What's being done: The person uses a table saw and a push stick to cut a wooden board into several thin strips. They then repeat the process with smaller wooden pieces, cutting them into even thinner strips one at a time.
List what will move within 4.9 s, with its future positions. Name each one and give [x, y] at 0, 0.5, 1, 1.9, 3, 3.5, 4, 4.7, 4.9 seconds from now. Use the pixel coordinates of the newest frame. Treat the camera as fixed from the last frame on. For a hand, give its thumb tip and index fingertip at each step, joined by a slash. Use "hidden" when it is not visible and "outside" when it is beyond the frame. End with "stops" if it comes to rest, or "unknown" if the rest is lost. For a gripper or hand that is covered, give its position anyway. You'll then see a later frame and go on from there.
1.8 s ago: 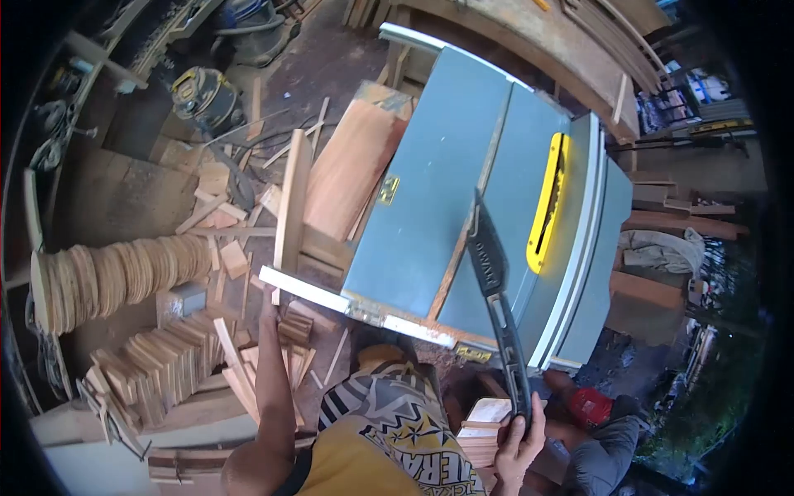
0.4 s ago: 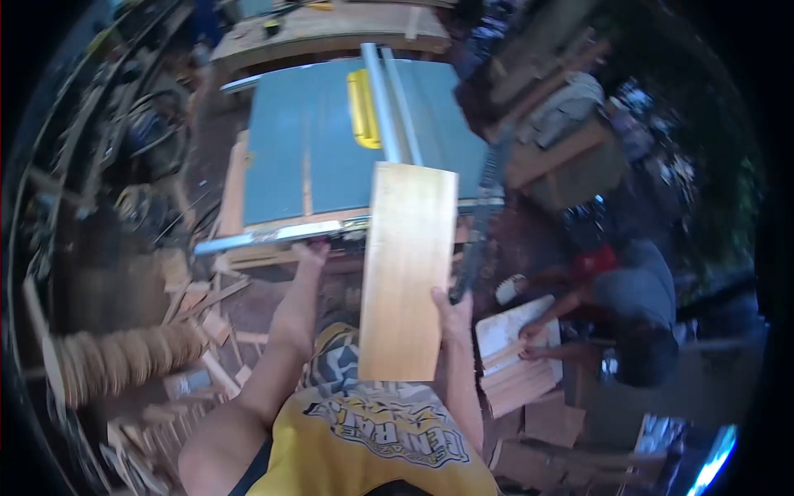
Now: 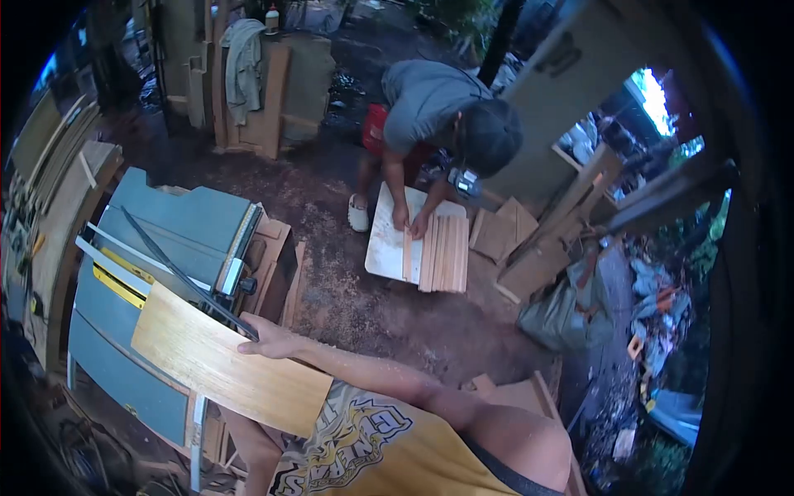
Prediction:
black plastic push stick: [186, 280] [209, 317] [234, 316] [228, 362] [228, 365] [228, 362] [217, 362] [225, 357] [219, 353]
light wooden board: [230, 362] [237, 375] [236, 368] [199, 354] [199, 357] [193, 352] [178, 347] [147, 339] [141, 336]
left hand: [213, 391]/[220, 380] [253, 427]/[249, 410] [279, 404]/[250, 408] [232, 386]/[205, 391] [275, 395]/[227, 402] [265, 391]/[222, 396] [245, 385]/[203, 388] [216, 372]/[177, 375] [203, 365]/[167, 371]
right hand: [237, 351]/[238, 331] [242, 362]/[241, 341] [296, 351]/[299, 344] [325, 388]/[279, 364] [327, 387]/[281, 361] [320, 386]/[274, 356] [308, 381]/[265, 354] [329, 389]/[278, 359] [317, 390]/[267, 360]

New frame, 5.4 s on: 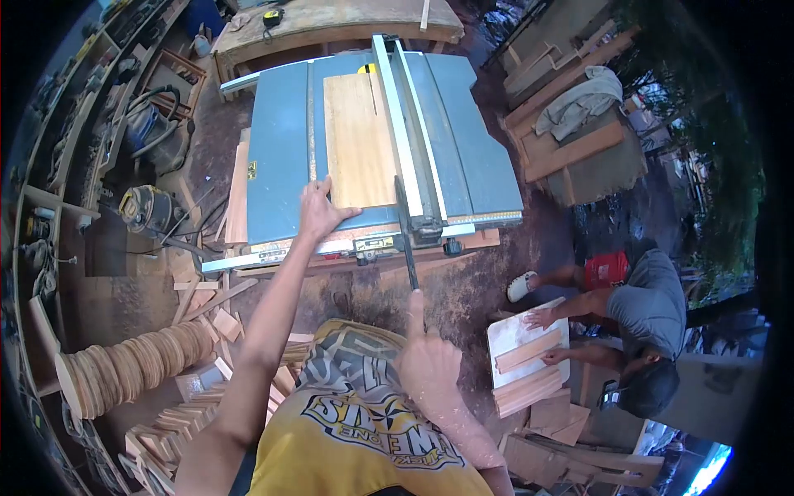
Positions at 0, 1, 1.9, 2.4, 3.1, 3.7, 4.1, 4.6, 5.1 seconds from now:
black plastic push stick: [406, 233] [387, 145] [366, 38] [340, 6] outside outside [423, 232] [398, 268] [394, 259]
light wooden board: [360, 136] [346, 83] [320, 94] [312, 122] [314, 125] [303, 156] [357, 244] [380, 246] [379, 239]
thin wooden strip: hidden hidden [354, 17] [353, 12] [417, 10] stops
left hand: [358, 213]/[326, 178] [352, 145]/[338, 122] [314, 160]/[306, 135] [318, 196]/[305, 171] [314, 198]/[306, 175] [335, 224]/[293, 197] [379, 339]/[325, 298] [387, 337]/[368, 294] [385, 334]/[353, 285]
right hand: [412, 349]/[426, 291] [400, 230]/[412, 183] [380, 61]/[382, 54] [352, 13]/[352, 9] [416, 11]/outside [498, 68]/[495, 34] [442, 331]/[453, 297] [429, 354]/[432, 312] [423, 360]/[424, 315]

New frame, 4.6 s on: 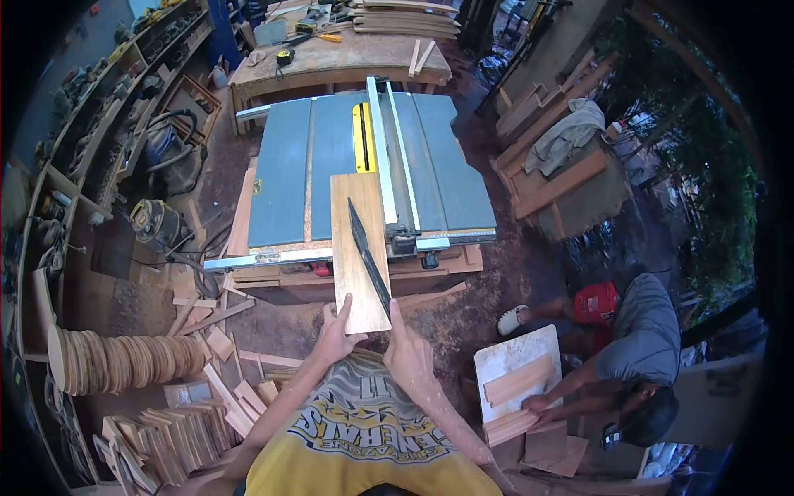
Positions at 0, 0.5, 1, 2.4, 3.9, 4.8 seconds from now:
black plastic push stick: [370, 260] [366, 251] [363, 236] [377, 217] [366, 146] [359, 50]
light wooden board: [360, 252] [359, 245] [358, 224] [349, 147] [342, 103] [288, 152]
left hand: [364, 337]/[347, 293] [362, 332]/[335, 286] [356, 310]/[332, 260] [354, 215]/[328, 190] [345, 157]/[336, 138] [306, 217]/[282, 191]
right hand: [397, 343]/[399, 301] [390, 346]/[391, 301] [384, 329]/[387, 284] [386, 316]/[396, 262] [377, 211]/[385, 175] [368, 59]/[366, 53]

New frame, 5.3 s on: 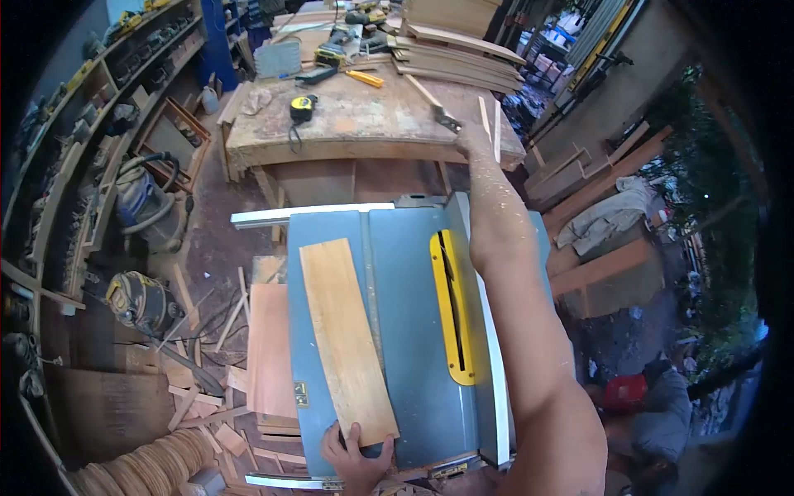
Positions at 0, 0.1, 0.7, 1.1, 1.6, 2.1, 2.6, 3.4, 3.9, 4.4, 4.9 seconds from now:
black plastic push stick: [447, 120] [462, 125] [477, 127] [503, 124] [677, 305] outside outside outside outside outside [509, 485]
light wooden board: [346, 343] [346, 342] [346, 343] [349, 346] [367, 425] [457, 488] [462, 475] [463, 436] [462, 404] [484, 415] [483, 390]
thin wooden strip: [426, 94] [444, 99] [471, 105] [493, 121] stops
left hand: [389, 439]/[356, 425] [388, 440]/[356, 426] [391, 439]/[355, 423] [398, 444]/[354, 423] [387, 489]/[328, 474] outside outside outside/[433, 468] [454, 467]/[427, 436] [449, 447]/[427, 423] [442, 423]/[428, 400]
right hand: [458, 137]/[457, 131] [472, 142]/[471, 134] [486, 139]/[485, 135] [519, 151]/[515, 131] [674, 370]/[684, 338] outside outside outside outside outside outside

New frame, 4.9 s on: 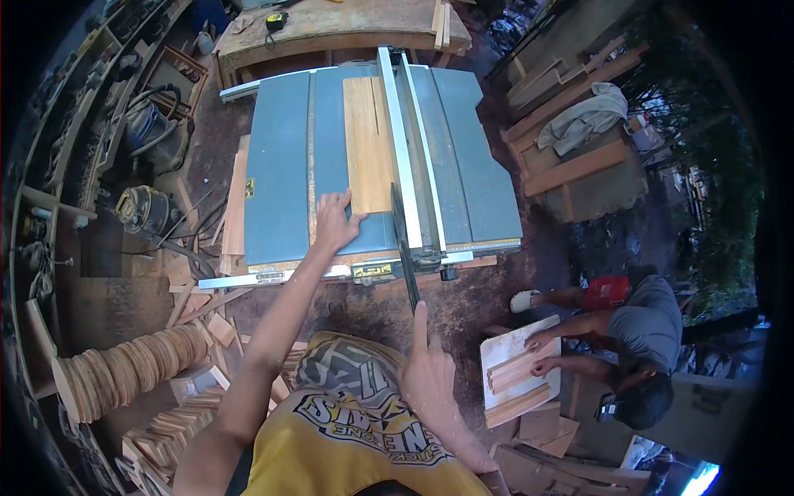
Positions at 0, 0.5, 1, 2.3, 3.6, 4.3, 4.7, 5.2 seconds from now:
black plastic push stick: [404, 246] [396, 201] [392, 164] [344, 9] [397, 15] [416, 299] [415, 288] [412, 255]
light wooden board: [370, 143] [365, 115] [359, 94] [310, 142] [326, 247] [388, 264] [385, 252] [383, 224]
thin wooden strip: hidden hidden hidden [352, 21] [431, 24] stops
left hand: [363, 216]/[348, 190] [361, 183]/[346, 160] [358, 157]/[346, 138] [315, 226]/[296, 195] [342, 345]/[304, 301] [396, 349]/[370, 310] [391, 339]/[366, 299] [390, 311]/[362, 268]
right hand: [412, 361]/[429, 304] [404, 314]/[422, 254] [403, 263]/[417, 208] [357, 22]/[356, 16] [475, 89]/[462, 51] [427, 392]/[438, 354] [426, 387]/[437, 345] [423, 361]/[436, 313]

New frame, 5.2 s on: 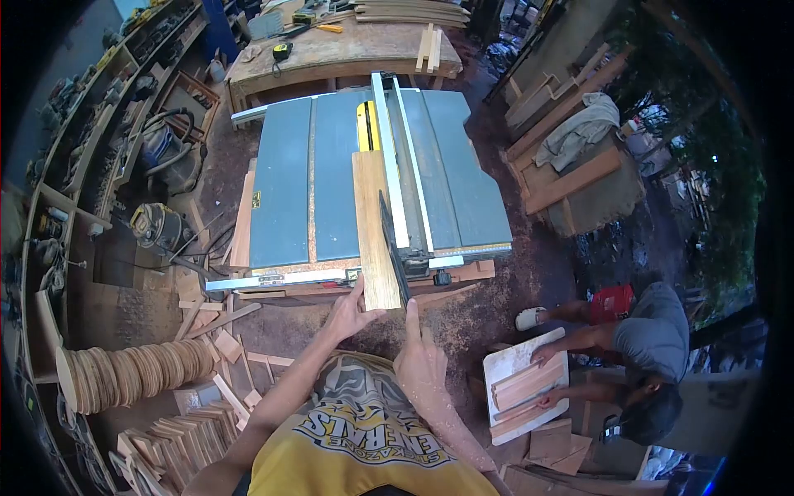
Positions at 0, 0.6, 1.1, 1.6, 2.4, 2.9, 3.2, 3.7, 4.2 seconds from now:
black plastic push stick: [395, 248] [397, 257] [404, 289] [395, 269] [385, 219] [378, 186] [377, 167] [371, 127] [355, 51]
light wooden board: [375, 229] [372, 203] [372, 184] [369, 174] [362, 142] [356, 122] [354, 110] [338, 113] [313, 162]
thin wooden strip: hidden hidden hidden hidden hidden hidden hidden [350, 77] [339, 41]
left hand: [382, 312]/[356, 271] [379, 283]/[356, 243] [378, 260]/[355, 221] [367, 248]/[354, 223] [360, 206]/[353, 189] [360, 180]/[354, 163] [358, 165]/[355, 152] [326, 162]/[324, 147] [327, 226]/[303, 202]
right hand: [408, 351]/[419, 302] [412, 365]/[424, 310] [413, 402]/[430, 348] [399, 384]/[414, 324] [393, 322]/[407, 265] [388, 271]/[400, 222] [387, 249]/[399, 203] [391, 176]/[394, 146] [372, 64]/[372, 56]

